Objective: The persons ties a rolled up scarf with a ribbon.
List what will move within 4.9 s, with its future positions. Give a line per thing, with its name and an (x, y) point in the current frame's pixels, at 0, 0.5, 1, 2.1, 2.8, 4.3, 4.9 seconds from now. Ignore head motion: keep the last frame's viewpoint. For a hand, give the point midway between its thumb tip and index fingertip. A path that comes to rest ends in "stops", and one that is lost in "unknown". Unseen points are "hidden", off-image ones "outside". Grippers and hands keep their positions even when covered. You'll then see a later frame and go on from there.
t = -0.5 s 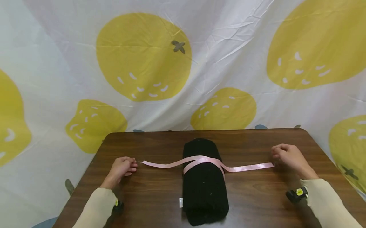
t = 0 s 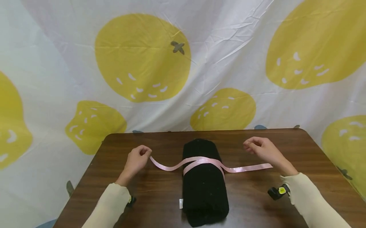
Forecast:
left hand: (154, 149) (169, 142) (162, 134) (126, 137) (150, 139) (194, 159) (193, 157)
right hand: (244, 143) (222, 151) (222, 152) (227, 156) (223, 157) (216, 160) (216, 158)

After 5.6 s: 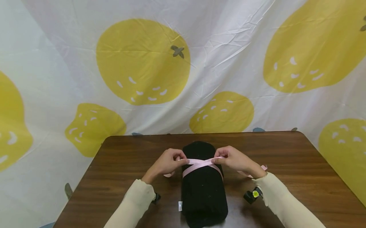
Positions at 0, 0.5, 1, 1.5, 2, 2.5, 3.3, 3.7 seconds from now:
left hand: (189, 160) (184, 163) (182, 169) (182, 172) (184, 168) (185, 165) (184, 162) (185, 157)
right hand: (214, 160) (217, 163) (223, 168) (224, 170) (223, 169) (222, 165) (223, 160) (220, 156)

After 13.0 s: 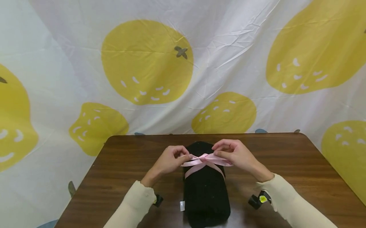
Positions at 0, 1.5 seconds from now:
left hand: (193, 155) (179, 158)
right hand: (214, 150) (225, 153)

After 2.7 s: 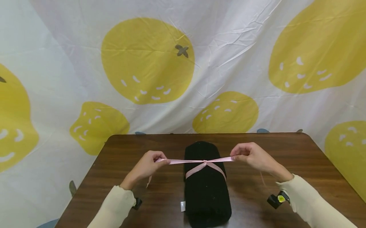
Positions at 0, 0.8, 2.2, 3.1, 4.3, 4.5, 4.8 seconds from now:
left hand: (172, 160) (167, 164) (167, 165) (156, 163) (147, 164) stops
right hand: (231, 156) (233, 161) (238, 161) (250, 159) (261, 163) stops

